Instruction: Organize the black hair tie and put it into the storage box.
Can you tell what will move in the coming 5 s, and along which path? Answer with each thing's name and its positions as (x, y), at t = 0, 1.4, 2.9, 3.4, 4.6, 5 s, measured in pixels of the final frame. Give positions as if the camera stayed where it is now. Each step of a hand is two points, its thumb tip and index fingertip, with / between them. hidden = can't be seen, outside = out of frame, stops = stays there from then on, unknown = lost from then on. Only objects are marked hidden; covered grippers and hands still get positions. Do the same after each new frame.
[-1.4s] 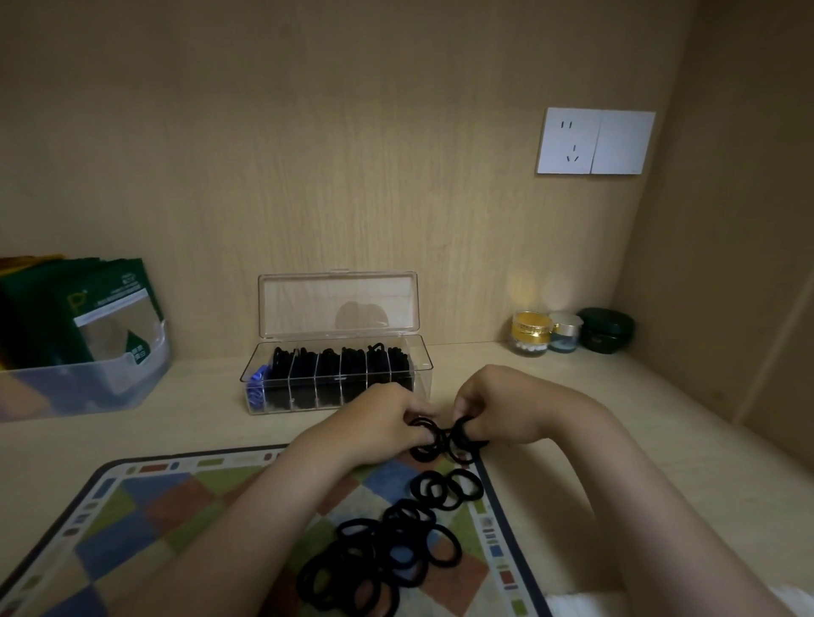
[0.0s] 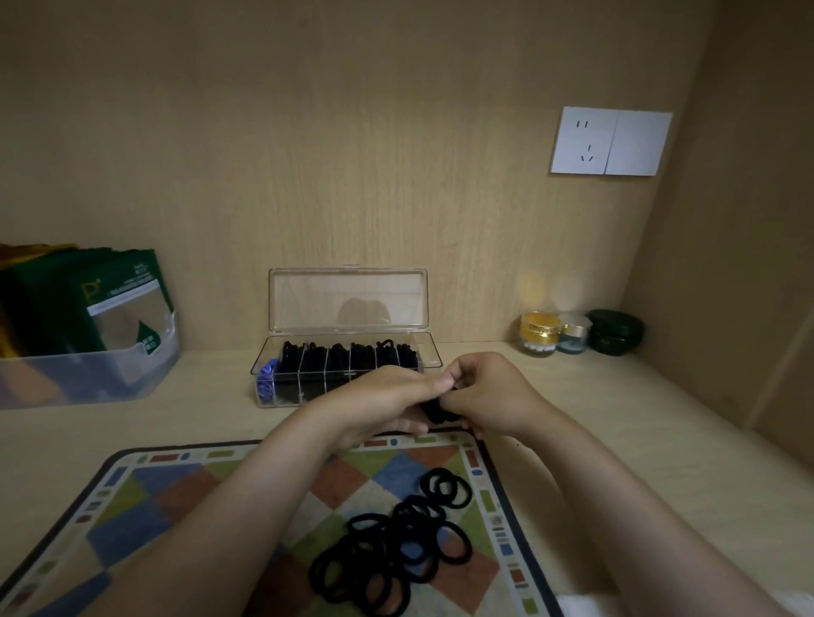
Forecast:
small bunch of black hair ties: (439, 408) (432, 338) (425, 369) (429, 378) stops
large bunch of black hair ties: (394, 541) (394, 541) (394, 541) (394, 541) (403, 526) (395, 536)
left hand: (448, 384)/(457, 395) (385, 346)/(403, 325) (405, 374)/(401, 337) (406, 363)/(412, 345) (416, 492)/(417, 490) (370, 487)/(394, 499)
right hand: (441, 399)/(442, 394) (426, 330)/(433, 338) (426, 346)/(437, 371) (431, 350)/(415, 346) (439, 459)/(416, 465) (450, 517)/(437, 515)

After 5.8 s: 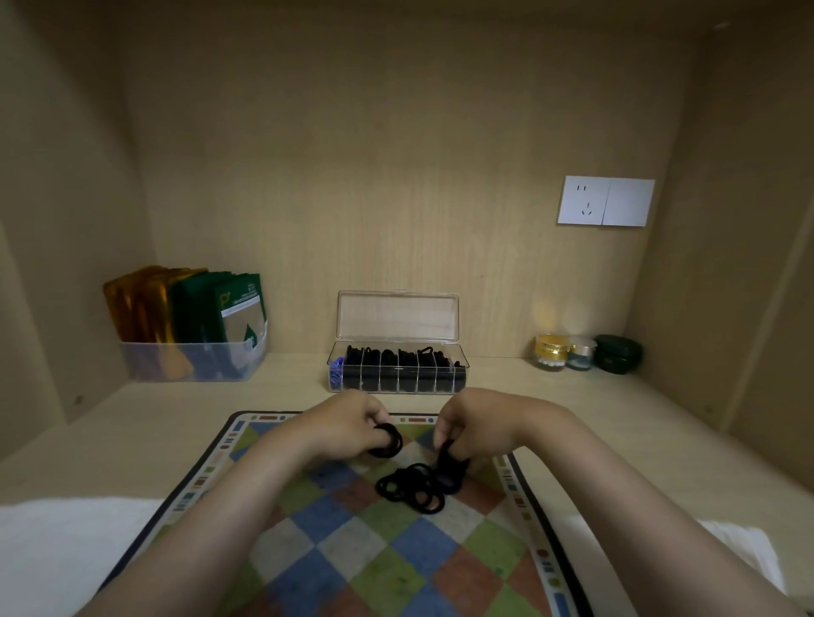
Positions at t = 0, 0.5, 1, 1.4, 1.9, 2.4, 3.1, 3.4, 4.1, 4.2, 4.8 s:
large bunch of black hair ties: (424, 463) (415, 468) (390, 454) (405, 406) (407, 404) (408, 406) (410, 393) (429, 372) (455, 348) (453, 349) (453, 356)
left hand: (395, 438)/(393, 441) (381, 470)/(393, 472) (361, 436)/(367, 434) (386, 398)/(401, 395) (405, 402)/(418, 401) (404, 394)/(416, 390) (405, 382)/(410, 376) (422, 353)/(435, 352) (435, 346)/(443, 334) (436, 344)/(445, 328) (442, 348)/(451, 333)
right hand: (454, 454)/(440, 451) (450, 437)/(438, 442) (425, 453)/(407, 457) (418, 405)/(411, 405) (410, 394)/(406, 402) (404, 400)/(407, 398) (405, 386)/(402, 390) (425, 366)/(424, 373) (450, 343)/(457, 351) stops

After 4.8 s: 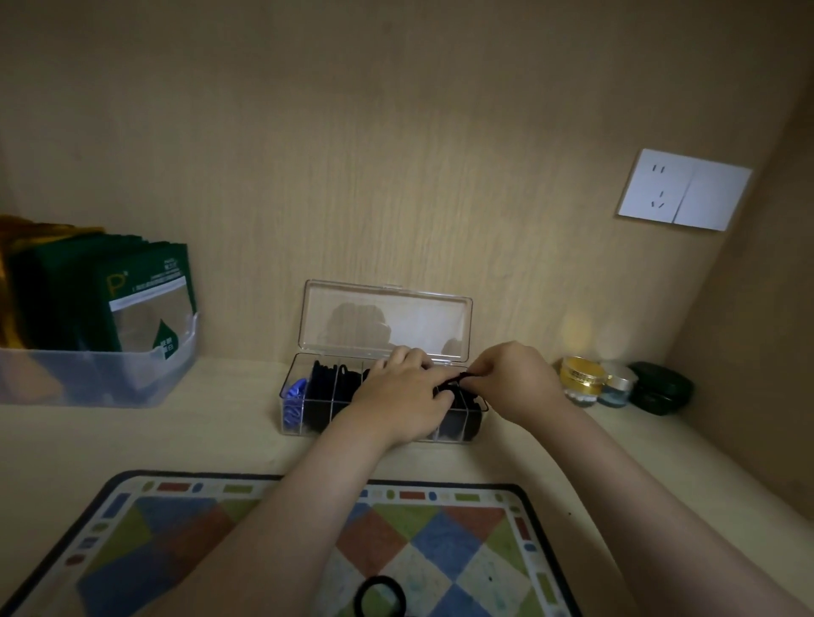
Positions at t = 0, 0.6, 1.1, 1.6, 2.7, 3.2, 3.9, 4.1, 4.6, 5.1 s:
large bunch of black hair ties: (463, 388) (463, 402) (471, 405) (471, 405) (471, 405) (471, 405) (471, 405) (471, 405) hidden hidden
bunch of a few black hair ties: (380, 599) (380, 599) (380, 599) (380, 599) (395, 609) (414, 612) (383, 559) (385, 512) (404, 443) (465, 347)
left hand: (452, 381)/(463, 356) (454, 385)/(460, 360) (456, 384)/(456, 362) (463, 382)/(463, 364) (370, 587)/(383, 591) outside (375, 539)/(391, 534) (412, 509)/(414, 514) (406, 443)/(420, 420) (458, 335)/(463, 322)
right hand: (465, 376)/(468, 381) (469, 390)/(459, 402) (477, 383)/(455, 384) (478, 374)/(463, 366) outside/(398, 615) (454, 532)/(439, 535) (403, 601)/(398, 595) (393, 512)/(400, 513) (412, 438)/(417, 434) (470, 344)/(467, 349)

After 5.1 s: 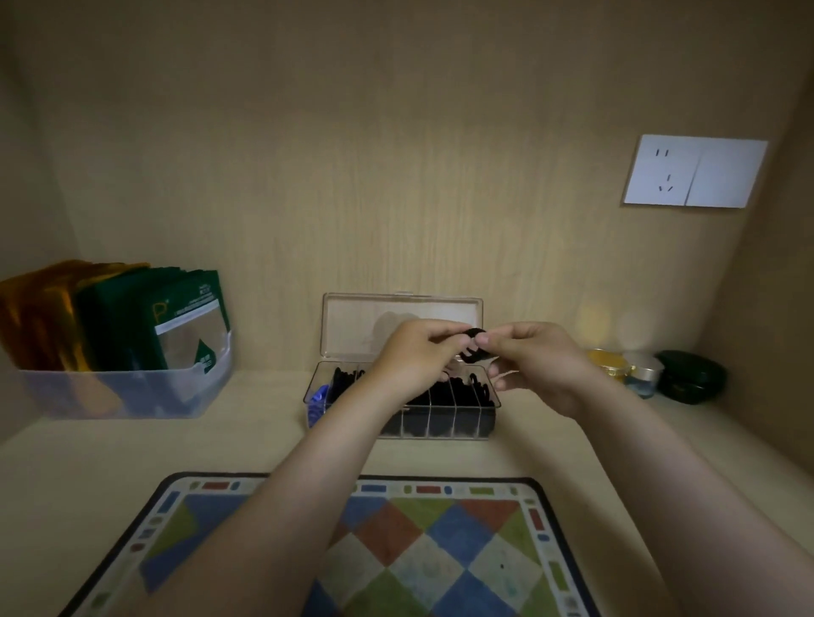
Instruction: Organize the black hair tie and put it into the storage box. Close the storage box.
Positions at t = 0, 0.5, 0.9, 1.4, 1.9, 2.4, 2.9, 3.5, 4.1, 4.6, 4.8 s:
clear plastic storage box with hinged lid: (402, 387) (402, 387) (402, 387) (402, 387) (402, 387) (402, 387) (402, 387) (401, 394) (398, 404) stops
bunch of a few black hair ties: (474, 346) (474, 373) (482, 376) (474, 383) (479, 379) (477, 374) (478, 378) (478, 378) hidden hidden hidden
left hand: (464, 335)/(470, 322) (449, 357)/(464, 350) (471, 378)/(478, 362) (459, 364)/(473, 360) (481, 384)/(484, 375) (458, 367)/(470, 360) (392, 336)/(400, 318) (338, 317)/(308, 290) (313, 376)/(315, 366) (366, 403)/(366, 349) (365, 401)/(368, 350)
right hand: (476, 342)/(475, 347) (471, 367)/(480, 374) (483, 361)/(491, 384) (474, 373)/(480, 387) (482, 372)/(476, 376) (488, 361)/(479, 373) (501, 338)/(492, 336) (483, 326)/(481, 286) (452, 386)/(439, 355) (412, 415)/(403, 353) (417, 413)/(401, 354)

